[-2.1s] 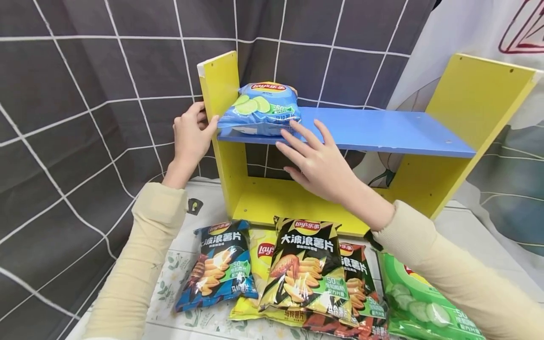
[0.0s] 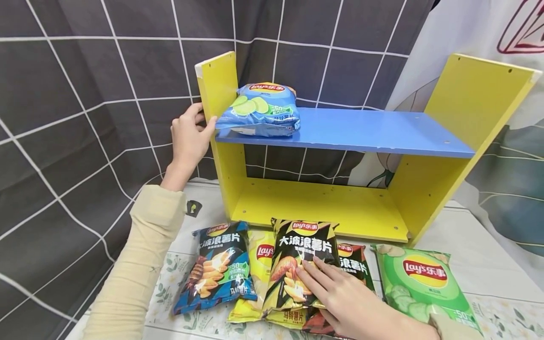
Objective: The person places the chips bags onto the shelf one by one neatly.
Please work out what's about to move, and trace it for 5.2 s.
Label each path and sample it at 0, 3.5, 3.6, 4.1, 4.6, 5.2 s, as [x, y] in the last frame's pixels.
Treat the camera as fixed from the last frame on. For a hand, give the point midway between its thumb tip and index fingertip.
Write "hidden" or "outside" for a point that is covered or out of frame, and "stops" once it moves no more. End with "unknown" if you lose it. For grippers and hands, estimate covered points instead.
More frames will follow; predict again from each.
black and yellow chips bag: [301, 267] [353, 134] [352, 131] [344, 126] [340, 122] [338, 116]
right hand: [310, 293] [386, 141] [384, 136] [374, 124] [361, 131] [355, 129]

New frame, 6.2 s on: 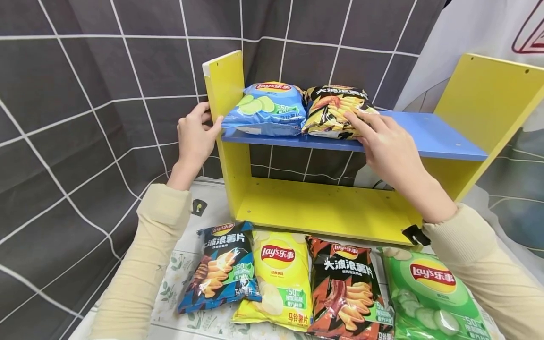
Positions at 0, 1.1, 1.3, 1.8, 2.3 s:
right hand: [358, 126] [360, 150] [361, 168] [380, 213] [401, 258]

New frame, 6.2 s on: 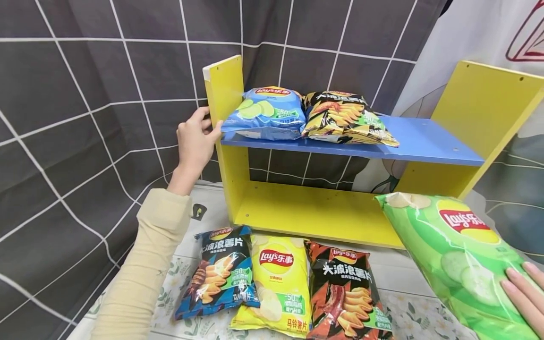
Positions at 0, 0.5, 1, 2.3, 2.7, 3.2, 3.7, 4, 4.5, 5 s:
green cucumber chips bag: hidden hidden hidden [423, 117] [421, 119] [418, 120] [421, 121] [428, 123] [433, 125] [433, 125]

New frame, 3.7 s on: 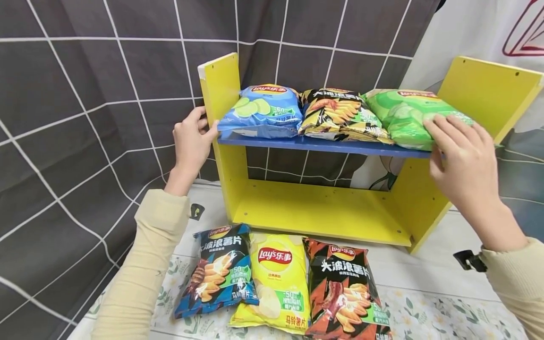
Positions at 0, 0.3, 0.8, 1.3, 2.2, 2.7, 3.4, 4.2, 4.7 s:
green cucumber chips bag: [416, 118] [424, 120] [429, 122] stops
black and red chips bag: [343, 289] [343, 289] [343, 289] [343, 289] [343, 289] [343, 289] [342, 286] [341, 267] [337, 254]
right hand: [436, 133] [433, 141] [409, 161] [380, 199] [356, 254] [346, 289] [336, 314] [349, 283] [361, 261]

